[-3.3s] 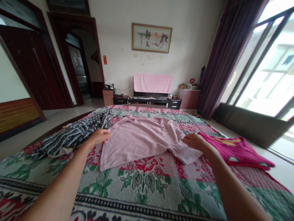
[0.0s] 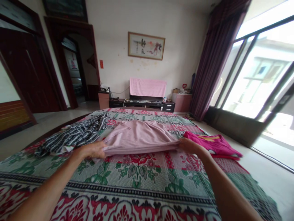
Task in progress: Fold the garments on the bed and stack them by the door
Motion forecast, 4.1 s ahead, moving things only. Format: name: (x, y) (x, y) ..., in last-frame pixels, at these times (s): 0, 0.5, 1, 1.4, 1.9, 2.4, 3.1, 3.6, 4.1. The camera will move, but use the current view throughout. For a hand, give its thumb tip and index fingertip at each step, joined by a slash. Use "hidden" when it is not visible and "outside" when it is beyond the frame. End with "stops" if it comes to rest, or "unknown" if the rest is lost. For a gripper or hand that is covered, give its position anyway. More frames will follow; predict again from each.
light pink T-shirt: (140, 136) (143, 113) (145, 95) (142, 123) (142, 124) (137, 129) (136, 131) (138, 137) (138, 137)

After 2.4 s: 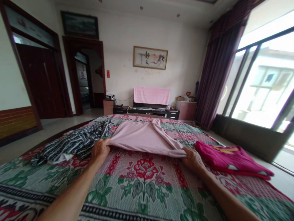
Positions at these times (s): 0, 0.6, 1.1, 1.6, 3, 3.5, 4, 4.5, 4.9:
light pink T-shirt: (143, 136) (142, 139) (144, 146) (143, 146) (147, 146) (148, 147) (147, 147) (148, 146) (146, 144)
left hand: (105, 145)/(110, 140) (101, 148)/(108, 146) (112, 142)/(105, 148) (130, 143)/(129, 144) stops
right hand: (184, 156)/(181, 155) (183, 162)/(186, 165) (187, 155)/(192, 165) (172, 139)/(174, 142) (183, 138)/(180, 135) (184, 139)/(184, 137) (180, 142)/(177, 139) (175, 146)/(174, 143) (170, 153)/(167, 152)

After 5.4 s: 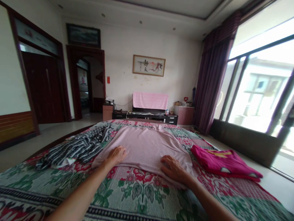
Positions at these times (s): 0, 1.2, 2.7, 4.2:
left hand: (125, 153)/(126, 153) (96, 168)/(93, 169) (106, 148)/(106, 149) (118, 146)/(119, 146)
right hand: (163, 168)/(161, 162) (159, 171)/(158, 174) (160, 165)/(157, 166) (121, 142)/(120, 142)

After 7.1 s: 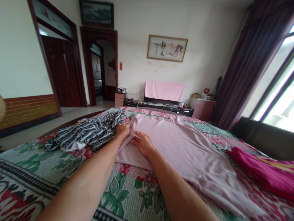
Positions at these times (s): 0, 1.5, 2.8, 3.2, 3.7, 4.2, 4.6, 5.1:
light pink T-shirt: (170, 148) (168, 146) (166, 146) (166, 145) (167, 145) (164, 142) stops
left hand: (129, 127)/(129, 128) (125, 133)/(122, 134) (115, 141)/(119, 138) (115, 140)/(118, 137) (124, 136)/(123, 137) (124, 134)/(123, 136) (127, 136)/(123, 137) (146, 143)/(142, 144)
right hand: (136, 132)/(136, 133) (124, 148)/(115, 146) (111, 157)/(112, 158) (109, 157)/(107, 162) (116, 151)/(114, 154) (156, 159)/(152, 159) (163, 165)/(156, 161) (167, 164)/(160, 162)

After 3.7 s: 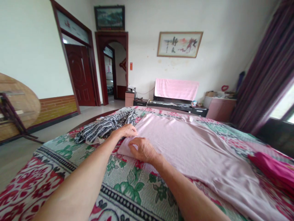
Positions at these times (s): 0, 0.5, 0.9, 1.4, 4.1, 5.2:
left hand: (137, 134)/(136, 135) (137, 133)/(135, 135) (139, 134)/(135, 135) (158, 142)/(154, 143) (209, 193)/(215, 200) (209, 197)/(208, 198)
right hand: (131, 147)/(129, 151) (169, 158)/(165, 158) (175, 164)/(169, 160) (180, 164)/(173, 162) (266, 201)/(262, 204) (227, 174)/(220, 171)

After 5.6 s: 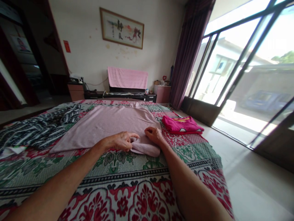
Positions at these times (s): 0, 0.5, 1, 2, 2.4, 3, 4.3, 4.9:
left hand: (130, 149)/(138, 145) (143, 158)/(144, 155) (142, 139)/(144, 141) (133, 143)/(135, 144) (135, 134)/(136, 135) (134, 135)/(135, 137) (131, 147)/(134, 147) (99, 139)/(103, 140)
right hand: (146, 132)/(144, 132) (150, 128)/(148, 128) (150, 129)/(149, 130) (149, 132)/(147, 132) (146, 133)/(146, 134) (155, 138)/(148, 135) (144, 141)/(141, 141) (145, 139)/(143, 139)

